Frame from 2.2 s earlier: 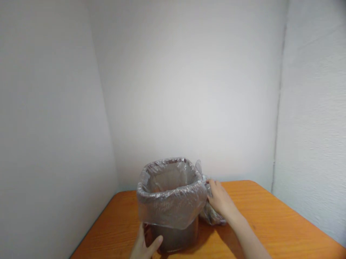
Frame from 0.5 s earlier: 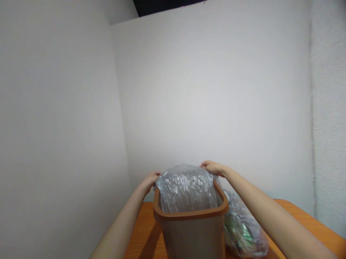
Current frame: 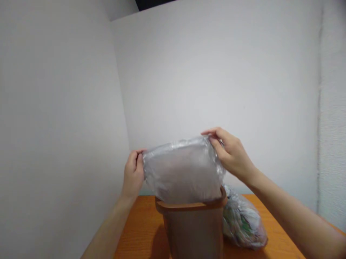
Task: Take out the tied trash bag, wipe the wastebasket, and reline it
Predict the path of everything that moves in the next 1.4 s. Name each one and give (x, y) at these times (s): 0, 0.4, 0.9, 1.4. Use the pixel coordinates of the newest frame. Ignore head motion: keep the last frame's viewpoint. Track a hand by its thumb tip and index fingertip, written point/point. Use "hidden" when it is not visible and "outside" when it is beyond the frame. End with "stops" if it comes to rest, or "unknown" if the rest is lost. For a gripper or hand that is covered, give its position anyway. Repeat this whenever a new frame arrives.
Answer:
empty translucent gray bin liner: (184, 171) (190, 193) (165, 189) (140, 209)
left hand: (142, 155)/(147, 152) (166, 180)/(171, 178) (95, 184)/(91, 180) unknown
right hand: (211, 140)/(202, 138) (212, 187)/(200, 182) (267, 160)/(250, 142) (187, 182)/(180, 173)

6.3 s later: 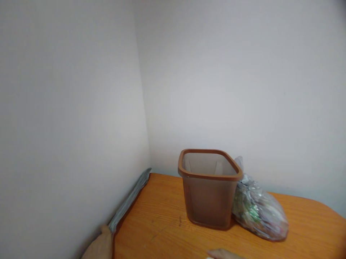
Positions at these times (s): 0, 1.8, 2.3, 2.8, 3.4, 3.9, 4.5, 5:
empty translucent gray bin liner: (130, 199) (136, 195) (133, 195) stops
clear plastic bag filled with trash: (258, 210) hidden hidden hidden (315, 173) (211, 156) (206, 174) (205, 175)
left hand: (105, 235)/(104, 232) outside outside (175, 204)/(180, 184) (199, 189)/(196, 185) (182, 170)/(182, 163) (202, 149)/(201, 151) (199, 150)/(197, 153)

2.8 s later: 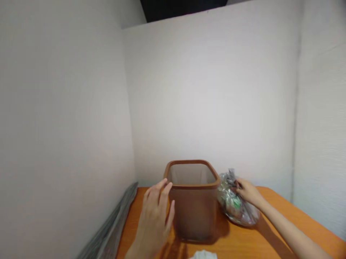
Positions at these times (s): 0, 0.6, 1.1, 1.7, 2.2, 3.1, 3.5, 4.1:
clear plastic bag filled with trash: hidden (257, 166) (193, 162) (190, 179) (190, 180) (194, 184) stops
left hand: (169, 202)/(172, 184) (187, 189)/(184, 187) (172, 174)/(172, 169) (186, 156)/(185, 158) (183, 157)/(182, 159) (189, 168)/(186, 169) (183, 159)/(182, 161) (167, 153)/(168, 157)

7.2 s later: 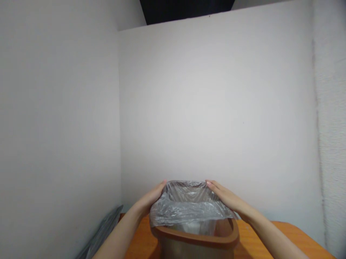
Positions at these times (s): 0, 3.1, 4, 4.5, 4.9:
right hand: (208, 183)/(204, 182) (216, 182)/(220, 187) (232, 195)/(228, 192) (254, 220)/(238, 209) (229, 195)/(222, 191)

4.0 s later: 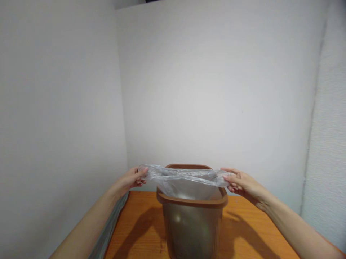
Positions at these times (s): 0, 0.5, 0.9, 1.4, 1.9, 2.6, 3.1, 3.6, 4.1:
clear plastic bag filled with trash: (189, 190) (191, 190) (191, 190) (191, 188) (193, 192) (196, 192) (186, 189) (187, 189) (191, 186)
left hand: (148, 167)/(148, 172) (137, 188)/(150, 183) (162, 170)/(163, 170) (164, 147)/(164, 158) (193, 170)/(192, 172) (193, 173)/(189, 170) (189, 163)/(186, 165) (188, 161)/(186, 162) (192, 139)/(189, 145)
right hand: (224, 172)/(222, 171) (240, 190)/(228, 184) (221, 172)/(216, 170) (217, 145)/(220, 159) (188, 170)/(188, 175) (197, 161)/(194, 169) (195, 174)/(187, 173) (193, 173)/(188, 171) (205, 164)/(192, 156)

